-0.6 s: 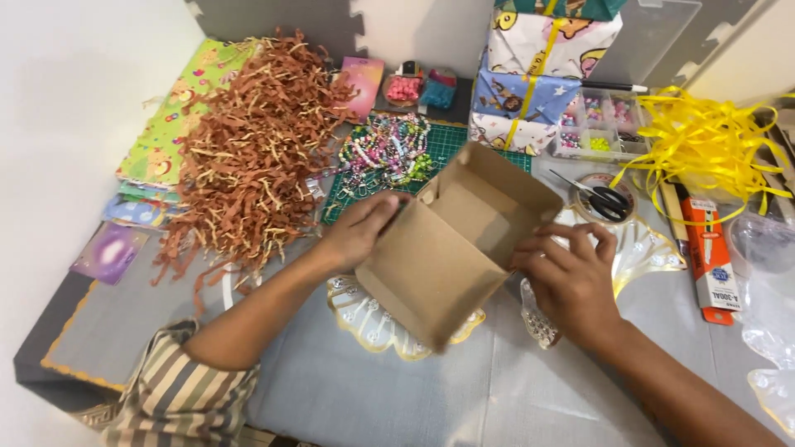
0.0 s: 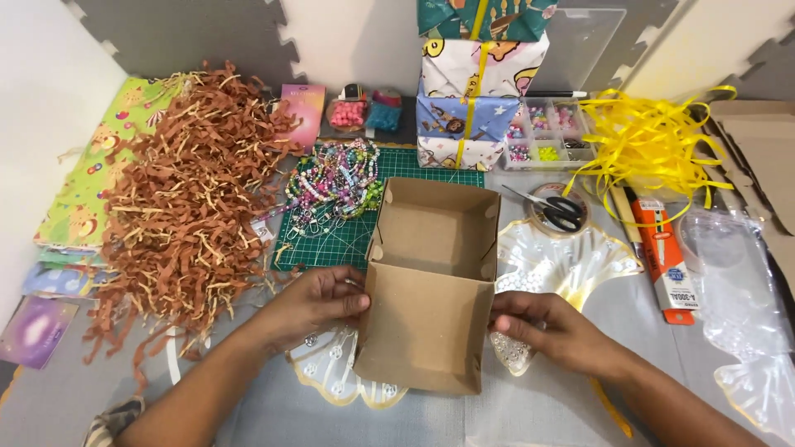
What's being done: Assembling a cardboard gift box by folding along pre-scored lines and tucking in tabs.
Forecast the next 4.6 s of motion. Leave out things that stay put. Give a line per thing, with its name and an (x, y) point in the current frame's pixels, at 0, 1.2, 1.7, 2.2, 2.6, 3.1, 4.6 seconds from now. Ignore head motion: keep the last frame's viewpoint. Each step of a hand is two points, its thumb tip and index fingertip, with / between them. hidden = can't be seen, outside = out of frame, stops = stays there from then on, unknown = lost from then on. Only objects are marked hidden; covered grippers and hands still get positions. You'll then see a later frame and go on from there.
brown cardboard box: (429, 283) (437, 260) (385, 289) (395, 264) (429, 290) (427, 268) (432, 251)
left hand: (371, 303)/(373, 288) (391, 319)/(394, 306) (309, 268)/(326, 259) (425, 354)/(435, 304) (398, 348)/(395, 361) (340, 255)/(368, 255) (320, 277)/(384, 264)
right hand: (491, 317)/(475, 315) (474, 318)/(482, 317) (544, 246)/(539, 224) (487, 322)/(474, 303) (476, 388)/(472, 354) (490, 263)/(483, 267) (504, 341)/(468, 315)

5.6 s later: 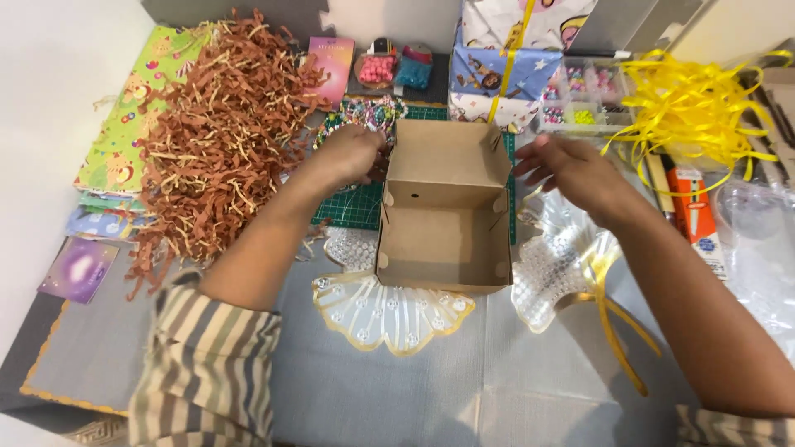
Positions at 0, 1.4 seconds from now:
brown cardboard box: (445, 209) (458, 197)
left hand: (379, 133)/(384, 152) (395, 171)/(372, 132)
right hand: (539, 137)/(517, 159) (503, 164)/(505, 155)

